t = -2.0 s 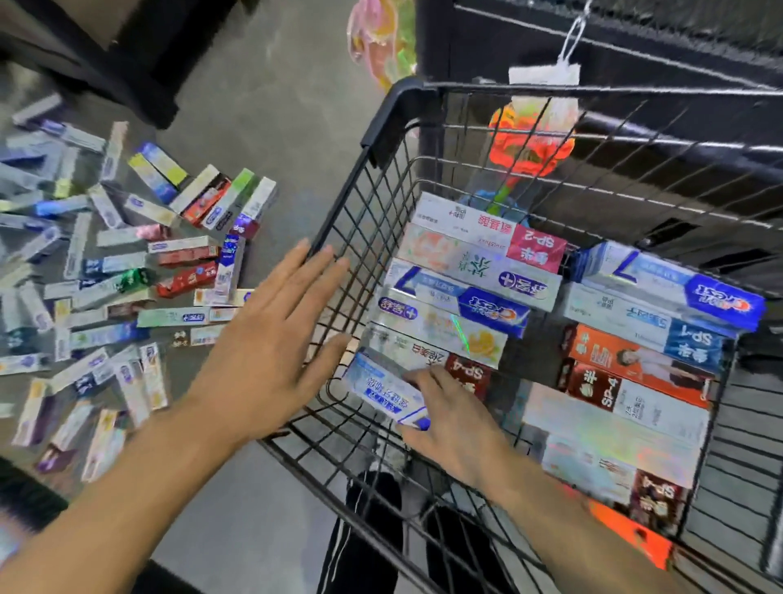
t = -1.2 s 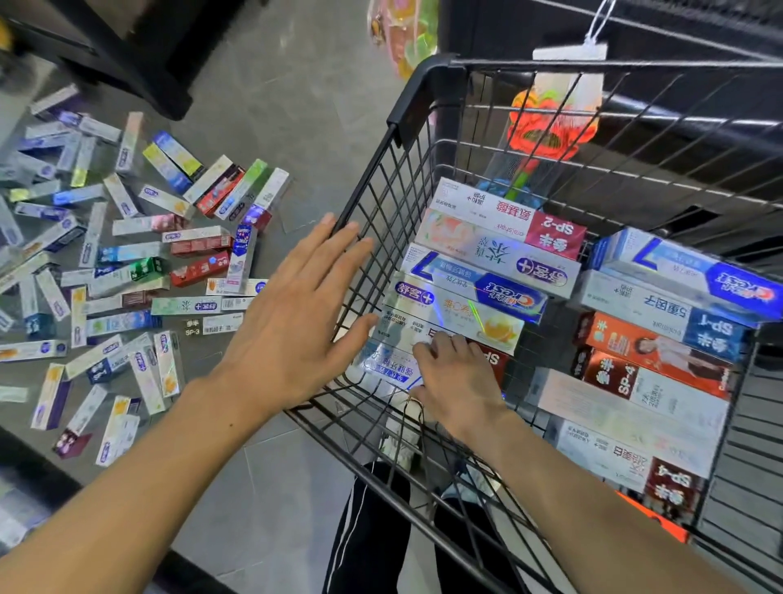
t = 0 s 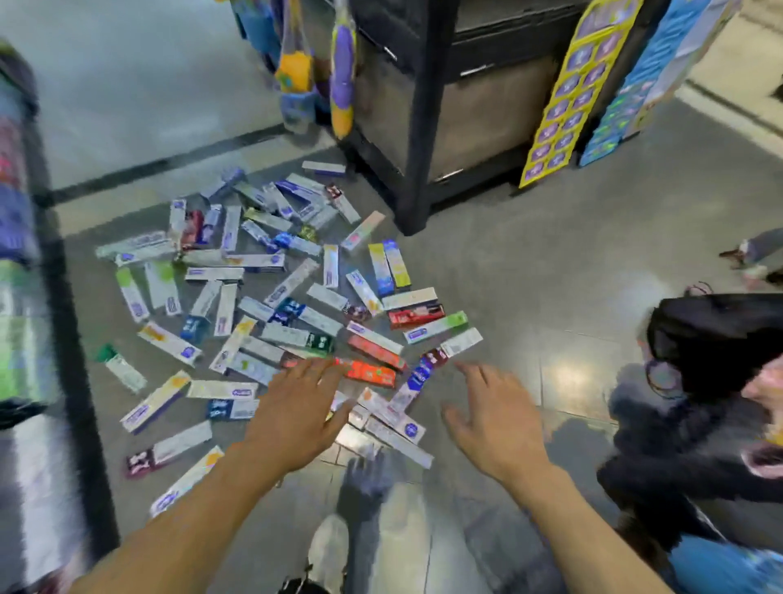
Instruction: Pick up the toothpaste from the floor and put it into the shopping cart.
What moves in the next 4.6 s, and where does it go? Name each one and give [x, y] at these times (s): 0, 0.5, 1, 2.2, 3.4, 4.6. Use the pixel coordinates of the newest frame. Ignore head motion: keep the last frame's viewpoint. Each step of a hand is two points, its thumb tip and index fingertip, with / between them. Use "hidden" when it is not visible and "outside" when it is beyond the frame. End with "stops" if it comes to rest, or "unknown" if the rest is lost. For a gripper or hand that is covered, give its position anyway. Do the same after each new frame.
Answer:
blue and pink Crest 3D White toothpaste box: [412, 383] [412, 383] [405, 389] [456, 431] [429, 353] hidden
Crest 3D White toothpaste box with large logo: [398, 443] [398, 443] [398, 443] [397, 438] [386, 351] hidden
left hand: [347, 404]/[335, 381] [344, 397]/[339, 383] [351, 400]/[347, 384] [408, 445]/[408, 430] [392, 321]/[387, 300] unknown
right hand: [446, 412]/[461, 389] [394, 395]/[411, 384] [390, 387]/[405, 384] [438, 434]/[456, 419] [416, 350]/[428, 330] unknown

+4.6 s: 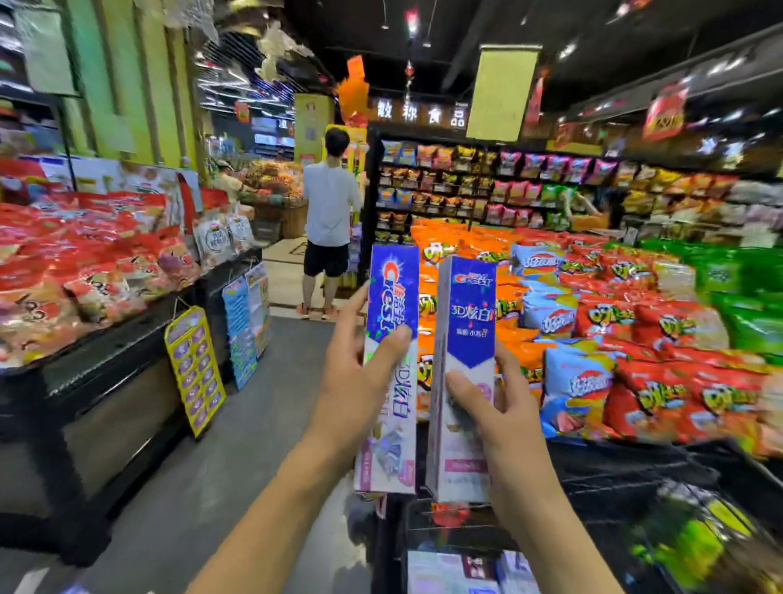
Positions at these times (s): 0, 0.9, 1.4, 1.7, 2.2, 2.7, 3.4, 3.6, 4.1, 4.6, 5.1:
blue and pink Crest 3D White toothpaste box: [465, 377] [726, 493] [629, 516] [611, 557] [616, 590] outside outside outside outside [552, 589] hidden
Crest 3D White toothpaste box with large logo: [389, 367] [602, 483] [544, 543] outside outside outside outside outside outside outside hidden
left hand: [405, 330]/[383, 288] [631, 450]/[609, 421] [571, 511]/[556, 483] [583, 585]/[568, 560] outside/[561, 577] outside/[523, 565] outside/[505, 563] outside/[496, 569] outside/[521, 583] [514, 570]/[496, 544] outside
right hand: [450, 379]/[465, 334] [697, 499]/[704, 474] [613, 534]/[619, 508] [602, 573]/[603, 553] outside/[609, 583] outside/[607, 586] outside outside outside [543, 560]/[536, 545] [321, 567]/[316, 539]

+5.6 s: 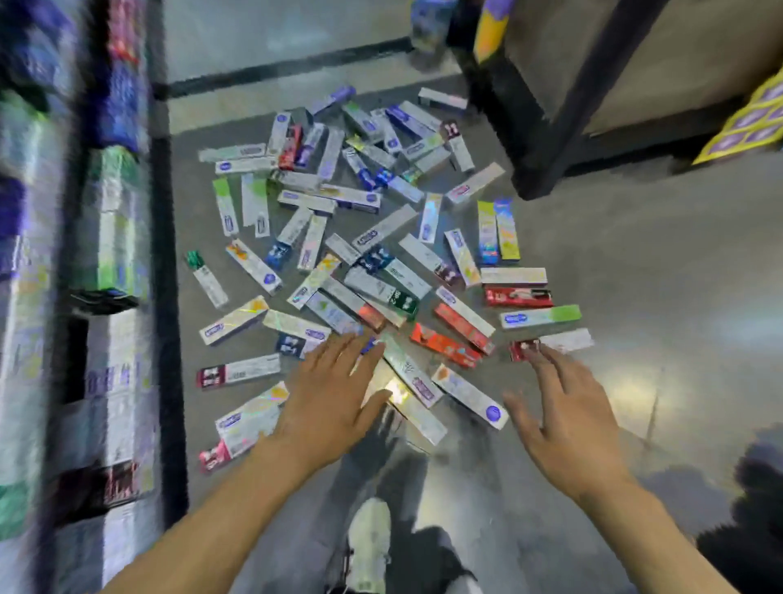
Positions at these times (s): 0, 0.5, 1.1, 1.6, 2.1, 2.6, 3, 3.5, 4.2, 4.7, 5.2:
white and gold SP-3 toothpaste box: [410, 408] [410, 408] [419, 417] [429, 407] [487, 289] hidden hidden hidden hidden outside outside
white and purple toothpaste box with orange flame: [470, 396] [470, 396] [457, 398] [481, 389] [560, 308] hidden hidden hidden hidden outside outside
left hand: [384, 388]/[375, 352] [416, 411]/[412, 389] [410, 423]/[415, 398] [429, 418]/[416, 399] [515, 283]/[477, 263] unknown
right hand: [510, 390]/[532, 359] [462, 414]/[475, 391] [452, 412]/[469, 396] [467, 404]/[488, 392] [533, 314]/[566, 286] unknown

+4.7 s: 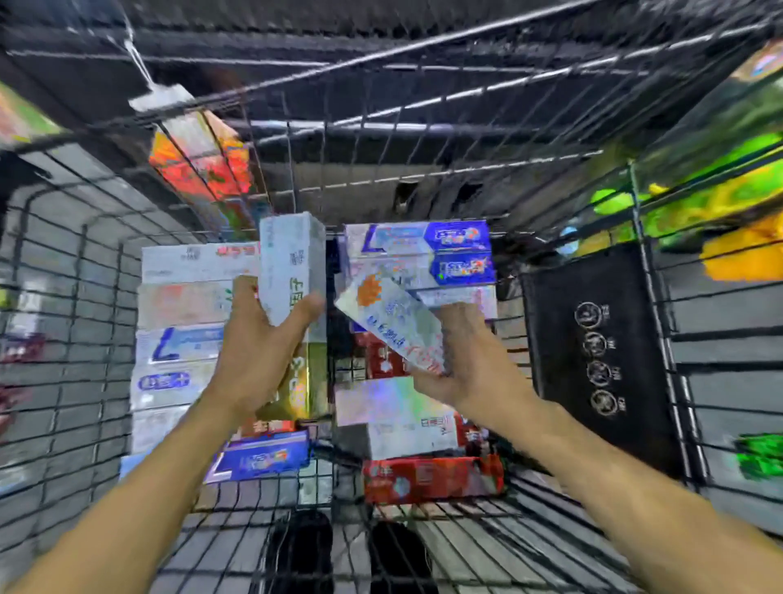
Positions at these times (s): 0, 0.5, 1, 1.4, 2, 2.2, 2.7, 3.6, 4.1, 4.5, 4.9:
white and gold SP-3 toothpaste box: [294, 316] [307, 332] [403, 374] [443, 389] [442, 379] [442, 379] [442, 379] hidden hidden hidden hidden
white and purple toothpaste box with orange flame: [414, 333] [421, 348] [441, 336] [426, 342] [437, 341] [437, 341] [437, 341] hidden hidden hidden hidden
left hand: [315, 299]/[286, 290] [329, 324]/[298, 306] [400, 411]/[398, 342] [429, 424]/[431, 365] [458, 396]/[428, 322] [443, 378]/[422, 320] [450, 371]/[430, 313] outside outside outside outside
right hand: [411, 374]/[420, 322] [446, 372]/[426, 326] [463, 365]/[454, 318] [463, 351]/[447, 303] [460, 358]/[456, 318] [445, 368]/[456, 316] [457, 359]/[455, 317] outside outside outside outside

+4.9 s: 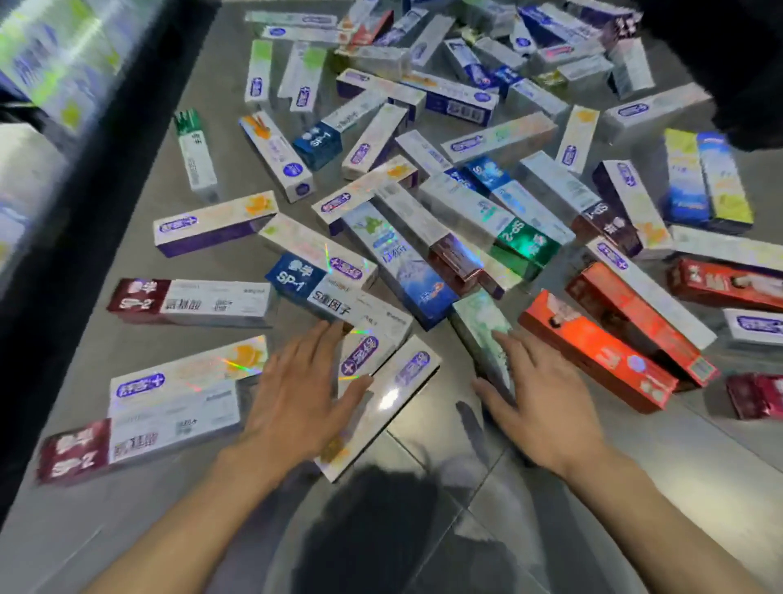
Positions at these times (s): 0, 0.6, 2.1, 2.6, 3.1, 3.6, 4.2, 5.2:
green tea Saky toothpaste box: [495, 355] [512, 376] hidden hidden hidden hidden hidden hidden
white Saky toothpaste box with green leaf: [351, 370] [336, 378] hidden hidden hidden hidden hidden hidden
left hand: [367, 374]/[340, 327] [364, 379]/[340, 365] unknown
right hand: [477, 381]/[498, 347] [501, 395]/[535, 383] unknown

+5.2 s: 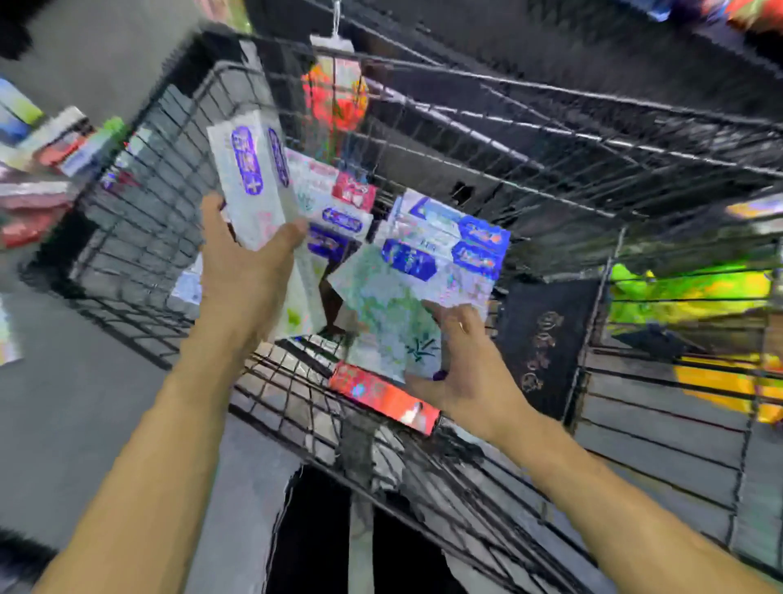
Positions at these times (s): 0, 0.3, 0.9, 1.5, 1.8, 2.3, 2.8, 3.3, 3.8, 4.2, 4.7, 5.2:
green tea Saky toothpaste box: [410, 328] [367, 355] [391, 358] [444, 375] [444, 375] [444, 375] [444, 375] [444, 375] hidden hidden hidden hidden
white Saky toothpaste box with green leaf: [266, 227] [279, 227] [321, 267] [368, 399] [386, 398] [408, 412] [399, 410] [399, 410] hidden hidden hidden hidden
left hand: [305, 228]/[255, 204] [304, 233]/[258, 200] [353, 278]/[320, 219] [354, 413]/[391, 378] [370, 404]/[403, 371] [405, 406]/[435, 364] [394, 380]/[424, 326] [164, 195]/[108, 109] unknown
right hand: [406, 380]/[420, 304] [391, 380]/[390, 323] [412, 392]/[420, 343] [419, 358]/[423, 306] [425, 356]/[423, 306] [435, 360]/[428, 312] [435, 364]/[434, 313] [380, 192]/[412, 135] unknown

